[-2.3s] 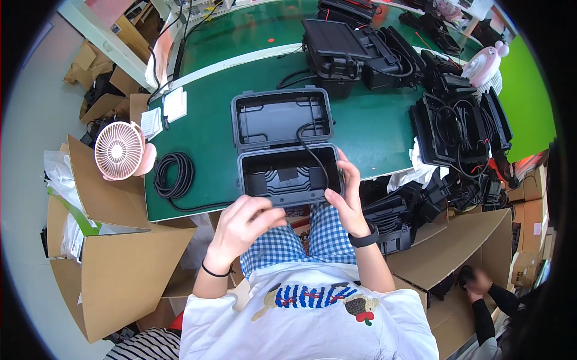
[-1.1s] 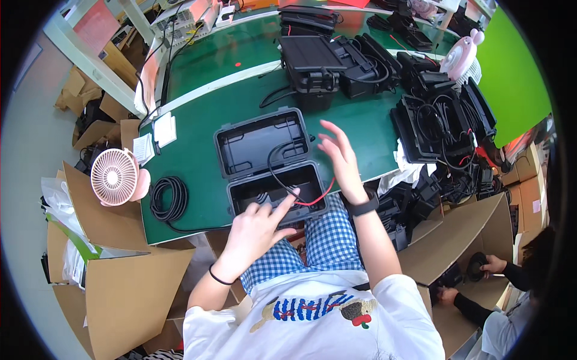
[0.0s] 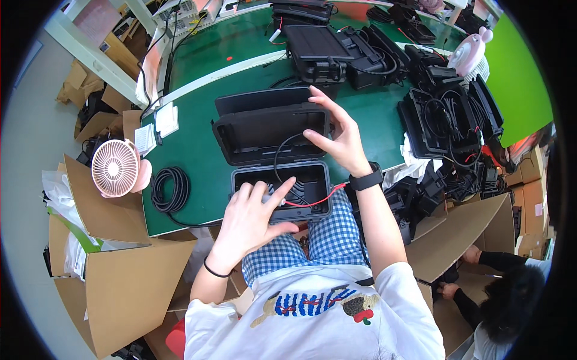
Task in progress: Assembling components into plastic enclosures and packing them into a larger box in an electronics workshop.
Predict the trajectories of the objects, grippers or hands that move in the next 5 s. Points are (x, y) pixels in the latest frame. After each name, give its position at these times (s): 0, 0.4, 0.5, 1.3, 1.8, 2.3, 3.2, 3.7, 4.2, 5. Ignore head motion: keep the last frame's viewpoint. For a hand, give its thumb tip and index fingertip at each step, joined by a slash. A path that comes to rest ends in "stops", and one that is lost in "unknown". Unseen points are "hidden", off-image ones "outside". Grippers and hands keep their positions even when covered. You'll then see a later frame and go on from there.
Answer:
left hand: (295, 224)/(291, 178) (269, 200)/(278, 186) (274, 204)/(284, 193) (301, 201)/(288, 170) (306, 199)/(305, 167) (288, 196)/(282, 190) (258, 184)/(237, 173) (257, 184)/(239, 175) (237, 177)/(202, 151) (274, 185)/(264, 160)
right hand: (307, 135)/(310, 99) (307, 136)/(310, 100) (307, 136)/(310, 99) (311, 151)/(320, 123) (308, 156)/(317, 140) (308, 156)/(317, 144) (322, 151)/(329, 146) (307, 178)/(306, 156) (307, 158)/(323, 127) (302, 165)/(317, 132)

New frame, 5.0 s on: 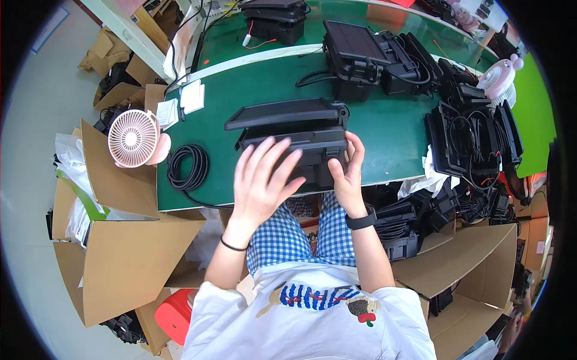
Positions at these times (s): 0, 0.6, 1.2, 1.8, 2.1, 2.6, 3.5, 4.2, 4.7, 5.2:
black plastic enclosure with solar panel: (292, 139) (293, 155) (302, 165) (306, 167) (297, 166) (297, 166) (297, 166) (483, 207) (459, 271) (452, 267)
coiled black corrugated cable: (188, 167) (188, 167) (189, 167) (276, 151) (296, 158) (296, 160) (281, 144) hidden hidden hidden
left hand: (296, 176)/(291, 149) (307, 191)/(318, 181) (186, 174)/(165, 168) (297, 221)/(295, 191) (329, 213)/(331, 189) (324, 207)/(328, 199) (205, 195)/(197, 183) (289, 188)/(293, 161) (267, 180)/(279, 156) (259, 184)/(269, 156)
right hand: (327, 160)/(346, 130) (358, 160)/(362, 139) (358, 157)/(354, 152) (352, 157)/(351, 152) (354, 201)/(359, 178) (335, 213)/(343, 193) (266, 194)/(237, 180) (522, 250)/(531, 243) (462, 280)/(456, 295) (456, 274)/(456, 281)

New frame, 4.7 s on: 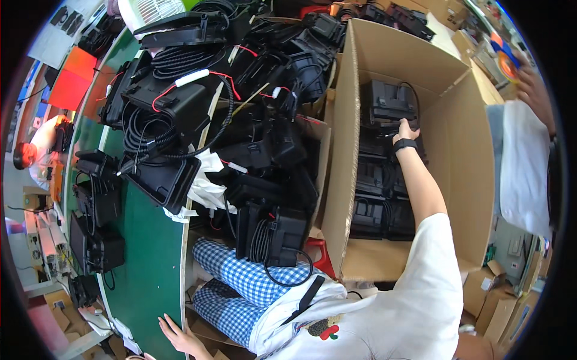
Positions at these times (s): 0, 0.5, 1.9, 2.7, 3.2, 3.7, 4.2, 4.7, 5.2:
black plastic enclosure with solar panel: (84, 290) (84, 290) (84, 305) (80, 301) (148, 323) (146, 326) (141, 330) (150, 313) (128, 355)
coiled black corrugated cable: hidden hidden hidden hidden hidden hidden (144, 344) outside (141, 350)
left hand: (182, 323)/(163, 315) (185, 327)/(163, 319) (87, 309)/(94, 309) (79, 315)/(87, 304) outside/(162, 343) (157, 347)/(142, 345) (137, 343)/(114, 338) outside (129, 358)/(126, 341)
right hand: (402, 116)/(418, 125) (391, 117)/(400, 118) (390, 97)/(389, 92) (249, 210)/(244, 209) (191, 332)/(149, 295) (191, 311)/(148, 280) (191, 310)/(151, 284) (189, 307)/(148, 285) (154, 353)/(125, 342)

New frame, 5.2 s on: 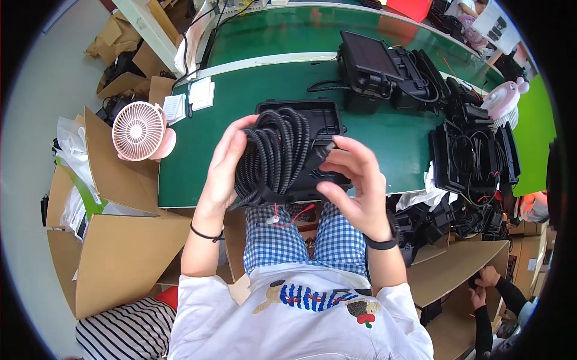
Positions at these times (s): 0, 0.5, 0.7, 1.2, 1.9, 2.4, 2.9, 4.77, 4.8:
black plastic enclosure with solar panel: (302, 151) (302, 151) (302, 151) (302, 151) (302, 151) (302, 151) (302, 151) (318, 163) (319, 163)
coiled black corrugated cable: (273, 155) (278, 156) (274, 156) (283, 151) (278, 153) (277, 151) (250, 151) (206, 165) (206, 165)
left hand: (238, 130)/(259, 119) (245, 134)/(262, 124) (251, 154)/(246, 131) (294, 174)/(306, 162) (307, 170)/(307, 160) (309, 168)/(309, 159) (209, 138)/(195, 126) (282, 236)/(292, 234) (284, 238)/(292, 234)
right hand: (318, 192)/(335, 146) (322, 183)/(327, 167) (310, 184)/(313, 167) (309, 189)/(322, 170) (312, 175)/(321, 167) (317, 179)/(327, 164) (350, 143)/(354, 133) (359, 151)/(354, 143) (359, 151)/(354, 144)

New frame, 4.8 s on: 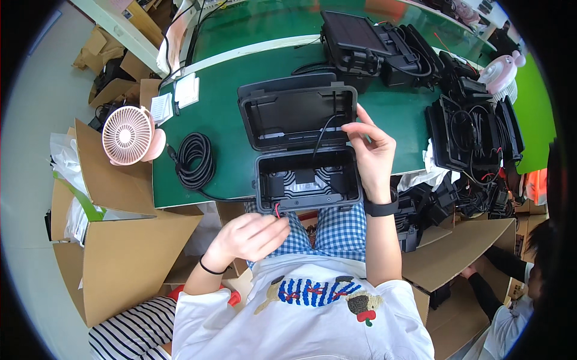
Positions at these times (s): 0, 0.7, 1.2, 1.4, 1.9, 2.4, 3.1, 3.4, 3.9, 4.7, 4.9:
black plastic enclosure with solar panel: (304, 148) (301, 137) (304, 141) (303, 139) (295, 137) (291, 141) (285, 138) (283, 136) (290, 133) stops
left hand: (278, 229)/(286, 225) (273, 175)/(291, 153) (317, 214)/(307, 175) (317, 209)/(302, 183) (310, 198)/(294, 156) (287, 189)/(249, 170) (275, 177)/(263, 157) (271, 162)/(256, 146) (264, 164)/(227, 136) (256, 157)/(231, 132) (255, 158)/(232, 131)
right hand: (350, 133)/(343, 125) (345, 135)/(343, 130) (347, 134)/(348, 126) (349, 133)/(368, 99) (341, 133)/(348, 113) (353, 135)/(348, 128) (348, 135)/(343, 133) (348, 134)/(342, 130) (353, 160)/(343, 155) (334, 156)/(346, 149) (337, 160)/(346, 148)

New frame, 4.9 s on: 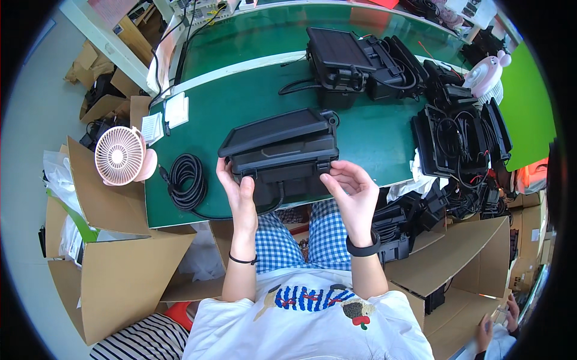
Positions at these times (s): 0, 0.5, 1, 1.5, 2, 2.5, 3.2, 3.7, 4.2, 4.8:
black plastic enclosure with solar panel: (282, 157) (283, 158) (281, 158) (281, 157) (281, 155) (282, 155) (282, 148) (278, 182) (287, 177) (293, 175)
coiled black corrugated cable: (187, 182) (187, 182) (187, 182) (187, 182) (187, 182) (187, 182) (187, 182) (187, 182) (187, 182) (228, 167)
left hand: (246, 179)/(222, 152) (249, 195)/(222, 161) (247, 187)/(223, 155) (248, 187)/(223, 154) (247, 183)/(224, 154) (253, 178)/(228, 157) (298, 170)/(312, 146) (310, 229)/(323, 224) (158, 192)/(155, 187) (253, 208)/(259, 203)
right hand: (325, 177)/(334, 165) (323, 171)/(327, 167) (315, 183)/(335, 159) (317, 165)/(327, 153) (322, 171)/(338, 136) (320, 170)/(335, 137) (316, 169)/(332, 136) (338, 168)/(340, 156) (342, 165)/(342, 154) (335, 164)/(335, 154)

